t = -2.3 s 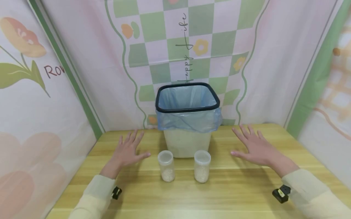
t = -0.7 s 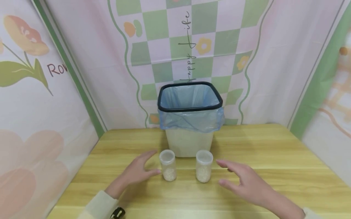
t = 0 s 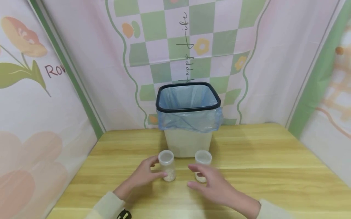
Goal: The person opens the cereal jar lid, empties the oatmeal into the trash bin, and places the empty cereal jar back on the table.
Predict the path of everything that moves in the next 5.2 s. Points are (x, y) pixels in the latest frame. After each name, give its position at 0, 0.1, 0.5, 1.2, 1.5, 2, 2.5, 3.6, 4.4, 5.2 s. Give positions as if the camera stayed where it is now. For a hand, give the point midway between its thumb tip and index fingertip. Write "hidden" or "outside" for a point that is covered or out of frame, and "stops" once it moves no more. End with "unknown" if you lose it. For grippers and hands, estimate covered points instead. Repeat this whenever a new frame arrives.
clear plastic oatmeal jar: (167, 168) (167, 168) (168, 169) (169, 171) (171, 176) (176, 184) (180, 187) (182, 192) (183, 193) (185, 192)
translucent round jar lid: (166, 156) (166, 156) (166, 157) (169, 159) (173, 164) (181, 171) (186, 173) (190, 179) (189, 180) (192, 178)
left hand: (174, 165) (174, 165) (175, 166) (177, 168) (179, 173) (185, 181) (190, 184) (192, 189) (193, 191) (196, 190)
right hand: (195, 174) (192, 175) (185, 172) (185, 171) (184, 172) (189, 175) (192, 176) (195, 181) (196, 183) (196, 179)

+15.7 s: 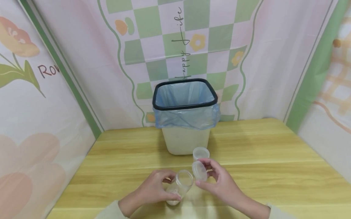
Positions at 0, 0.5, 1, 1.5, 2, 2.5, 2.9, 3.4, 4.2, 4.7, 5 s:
translucent round jar lid: (200, 171) (213, 166) (224, 161) (229, 160) (231, 160) (231, 164) (229, 165) (229, 167) stops
right hand: (204, 171) (218, 166) (228, 160) (234, 159) (234, 159) (234, 162) (233, 164) (234, 167) (234, 168) (233, 160) (232, 145)

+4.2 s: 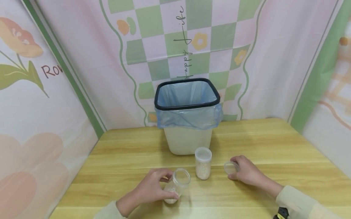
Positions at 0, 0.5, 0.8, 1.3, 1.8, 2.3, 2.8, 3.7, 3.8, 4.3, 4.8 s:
clear plastic oatmeal jar: (177, 186) (177, 186) (176, 186) (174, 185) (173, 182) (170, 179) (166, 171) (149, 136) (147, 131) (142, 112) (143, 101)
left hand: (185, 187) (185, 187) (185, 187) (182, 186) (181, 184) (178, 181) (173, 172) (157, 140) (154, 135) (150, 115) (151, 102)
right hand: (237, 168) (236, 161) (235, 146) (233, 126) (225, 111) (219, 106) (215, 106) stops

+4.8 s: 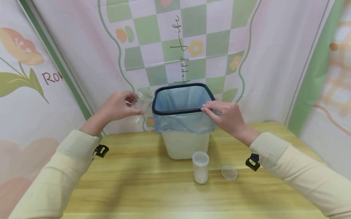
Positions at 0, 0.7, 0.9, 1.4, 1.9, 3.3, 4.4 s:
clear plastic oatmeal jar: (140, 106) (147, 99) (149, 97) (152, 94) (155, 92) (160, 88) (161, 84)
left hand: (148, 106) (155, 100) (156, 99) (159, 96) (160, 93) (167, 86) (171, 83)

